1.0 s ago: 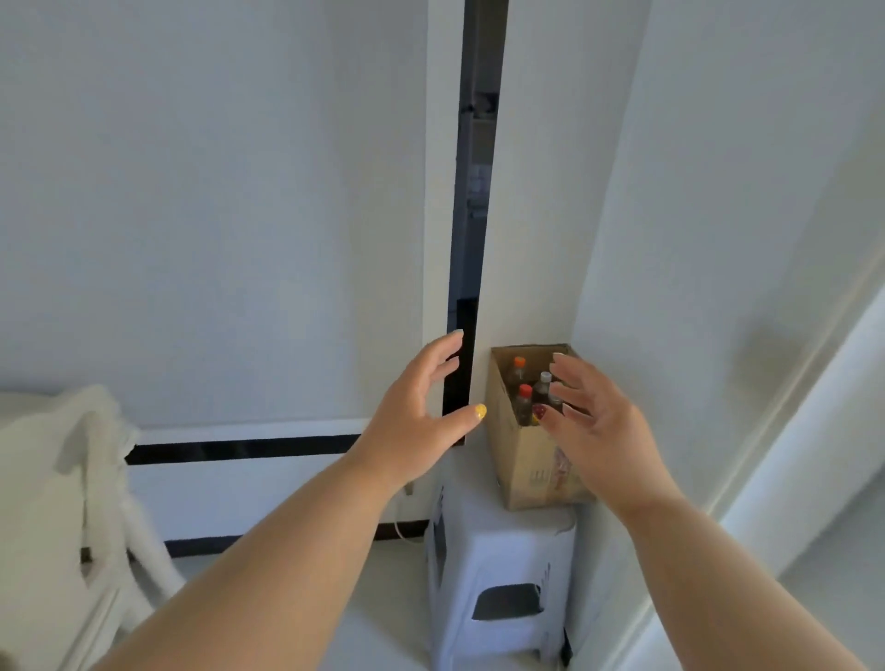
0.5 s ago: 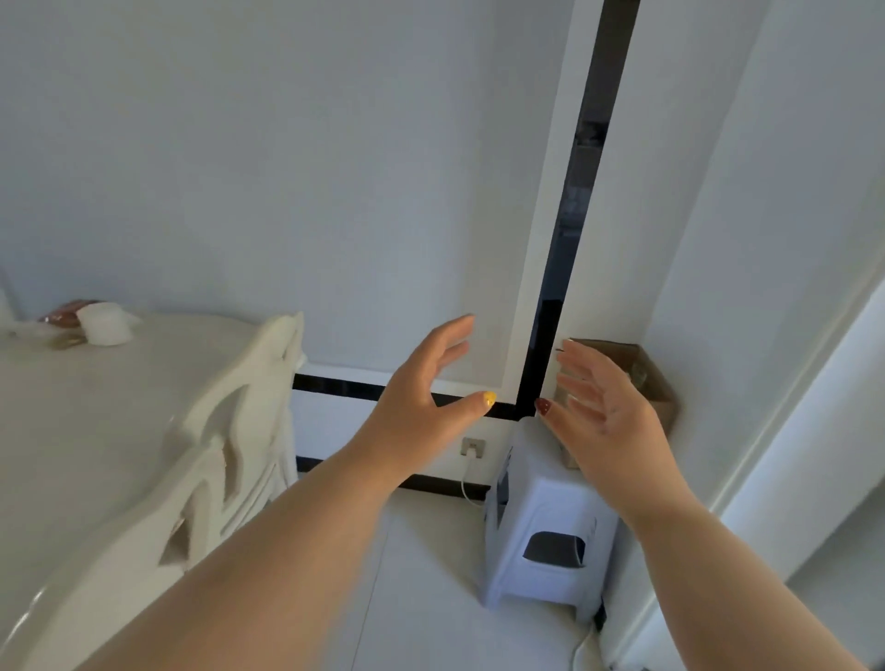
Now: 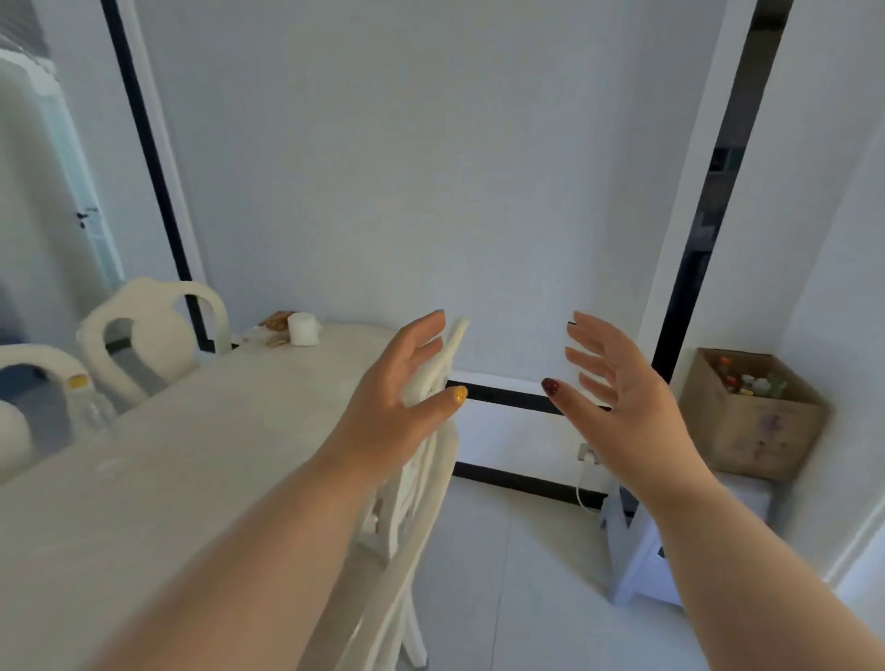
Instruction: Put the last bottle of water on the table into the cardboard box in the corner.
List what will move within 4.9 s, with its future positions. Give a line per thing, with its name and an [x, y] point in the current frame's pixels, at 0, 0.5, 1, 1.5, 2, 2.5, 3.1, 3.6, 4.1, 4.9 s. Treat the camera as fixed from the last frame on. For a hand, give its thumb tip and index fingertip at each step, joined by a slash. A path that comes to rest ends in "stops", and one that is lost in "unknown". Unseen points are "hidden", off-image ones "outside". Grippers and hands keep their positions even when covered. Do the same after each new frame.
clear plastic bottle with yellow cap: [94, 425] [94, 425] [94, 425] [94, 425] [91, 432] [50, 414] outside outside outside [851, 415]
left hand: [460, 392]/[449, 319] outside outside outside outside outside/[2, 349] outside/[23, 441] outside outside [780, 406]/[816, 456]
right hand: [549, 384]/[574, 316] [22, 434]/[77, 341] outside outside/[30, 347] [47, 397]/[86, 389] [22, 365]/[23, 367] outside outside outside [869, 336]/[871, 345]

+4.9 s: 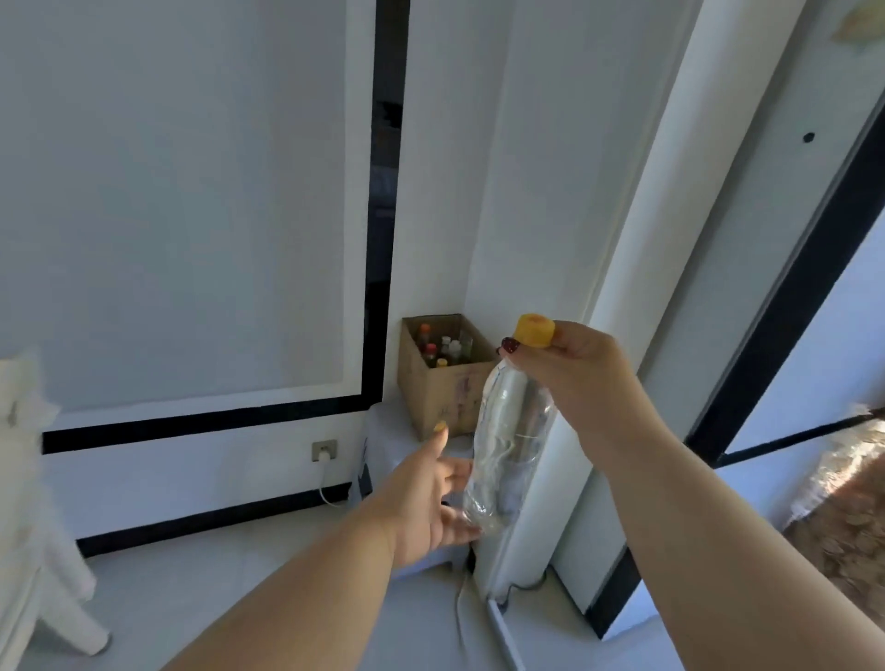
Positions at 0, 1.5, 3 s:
clear plastic bottle with yellow cap: [509, 432] [459, 322] [445, 373]
left hand: [448, 430]/[489, 473] [431, 302]/[439, 315] [425, 320]/[436, 336]
right hand: [510, 348]/[514, 351] [459, 294]/[459, 297] [449, 356]/[444, 351]

